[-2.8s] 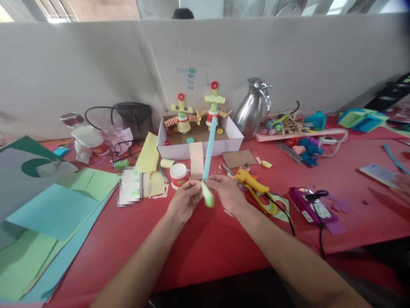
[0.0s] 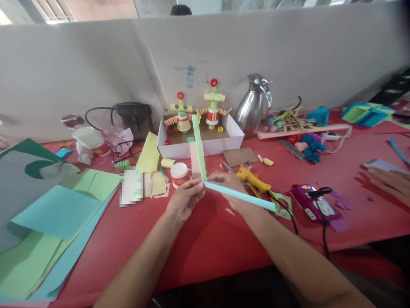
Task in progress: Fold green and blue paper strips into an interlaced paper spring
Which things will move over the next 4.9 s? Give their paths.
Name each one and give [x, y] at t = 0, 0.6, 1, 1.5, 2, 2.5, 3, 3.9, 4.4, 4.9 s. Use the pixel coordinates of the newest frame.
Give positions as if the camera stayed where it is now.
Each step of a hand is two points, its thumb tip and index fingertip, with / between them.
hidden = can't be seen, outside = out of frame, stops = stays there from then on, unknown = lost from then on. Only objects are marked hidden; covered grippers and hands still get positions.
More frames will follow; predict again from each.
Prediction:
left hand: [204, 184]/[201, 180] [199, 179]/[197, 175] [200, 180]/[199, 180] [200, 181]/[195, 182] [198, 180]/[194, 183] [197, 180]/[191, 182] [199, 181]/[197, 181] [203, 181]/[201, 178] stops
right hand: [204, 181]/[205, 184] [200, 186]/[196, 178] [202, 180]/[198, 180] [201, 181]/[200, 179] [200, 182]/[202, 179] [200, 182]/[196, 178] [202, 179]/[200, 177] [203, 181]/[205, 186] [201, 184]/[199, 185] [202, 181]/[200, 184]

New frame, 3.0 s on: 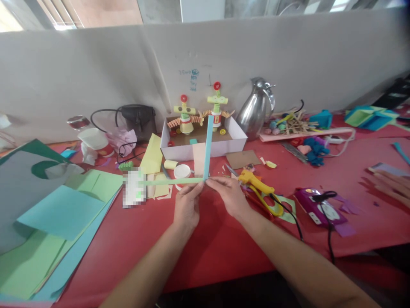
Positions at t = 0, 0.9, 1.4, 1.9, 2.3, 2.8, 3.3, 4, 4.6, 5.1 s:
interlaced green and blue paper strips: [204, 180] [206, 182] [204, 182] [206, 180] [208, 182] [204, 179] [208, 184] [209, 194] [210, 192] [208, 187]
left hand: [203, 183]/[200, 183] [206, 183]/[204, 180] [203, 182]/[203, 180] [204, 182]/[204, 181] [206, 182]/[207, 181] [201, 181]/[199, 181] [208, 188]/[208, 176] [213, 198]/[214, 190] [213, 197]/[214, 188] [205, 187]/[207, 184]
right hand: [206, 180]/[204, 179] [207, 183]/[209, 188] [204, 186]/[202, 187] [206, 183]/[203, 186] [210, 178]/[209, 184] [201, 184]/[203, 183] [208, 187]/[205, 185] [211, 196]/[208, 191] [211, 195]/[210, 191] [209, 189]/[205, 187]

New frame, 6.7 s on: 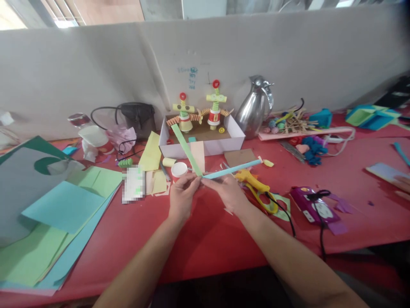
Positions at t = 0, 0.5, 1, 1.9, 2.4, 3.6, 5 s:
right hand: [202, 180]/[198, 177] [203, 180]/[200, 175] [205, 178]/[200, 175] [204, 180]/[202, 177] [203, 180]/[203, 183] [200, 182]/[200, 185] [203, 179]/[200, 178]

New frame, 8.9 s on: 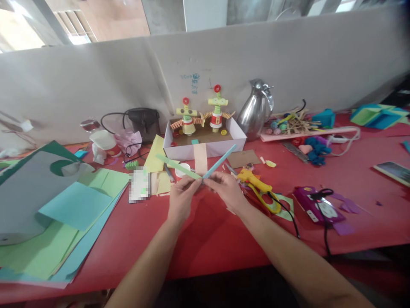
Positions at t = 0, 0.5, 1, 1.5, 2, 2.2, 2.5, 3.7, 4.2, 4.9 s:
right hand: [203, 179]/[205, 183] [199, 183]/[198, 176] [205, 179]/[202, 181] [202, 182]/[203, 187] [203, 182]/[202, 186] [202, 183]/[200, 184] [199, 184]/[197, 180] [205, 179]/[205, 184] stops

